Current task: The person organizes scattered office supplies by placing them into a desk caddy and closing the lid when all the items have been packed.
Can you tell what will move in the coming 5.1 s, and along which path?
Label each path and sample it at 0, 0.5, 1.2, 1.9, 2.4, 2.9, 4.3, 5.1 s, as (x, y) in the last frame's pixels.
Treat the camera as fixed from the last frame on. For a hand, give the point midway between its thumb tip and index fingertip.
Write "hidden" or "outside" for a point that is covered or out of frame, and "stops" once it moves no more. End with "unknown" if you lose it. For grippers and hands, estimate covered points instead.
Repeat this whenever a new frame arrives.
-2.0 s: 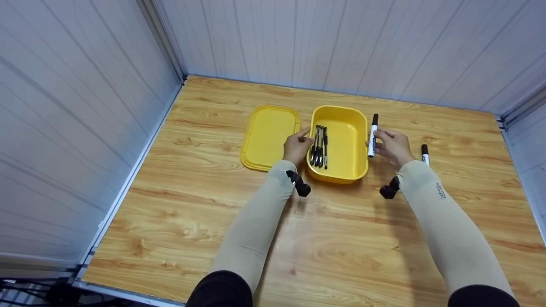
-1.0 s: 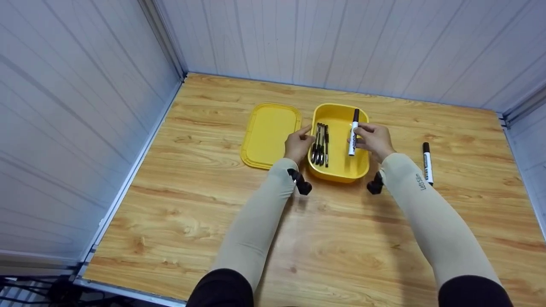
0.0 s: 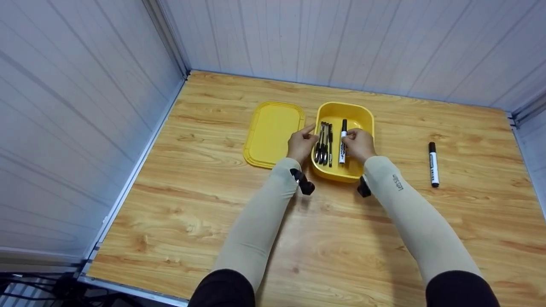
right hand: (342, 134) (340, 138) (339, 140) (343, 122) (380, 116) (434, 141) (431, 157) (431, 155)

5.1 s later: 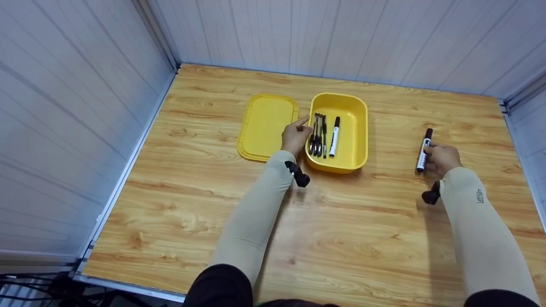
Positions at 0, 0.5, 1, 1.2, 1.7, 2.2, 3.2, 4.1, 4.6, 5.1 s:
white marker with black cap: (424, 150) (417, 146) (410, 141) (406, 138) (400, 135) (394, 135) (378, 136) (367, 134) (359, 131) (352, 132)
right hand: (424, 144) (417, 139) (409, 134) (403, 131) (397, 130) (390, 128) (374, 131) (365, 128) (357, 126) (349, 126)

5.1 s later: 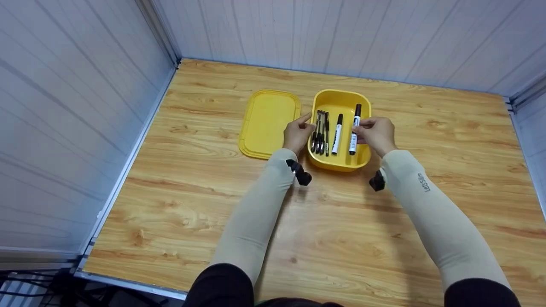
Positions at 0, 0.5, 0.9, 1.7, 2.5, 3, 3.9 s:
white marker with black cap: (355, 130) (348, 132) (347, 132) (345, 133) stops
left hand: (311, 117) (311, 116) (311, 117) (310, 116) (311, 116) (310, 116) (239, 141)
right hand: (352, 124) (346, 127) (344, 128) (340, 131) (348, 113) (366, 113) (368, 112)

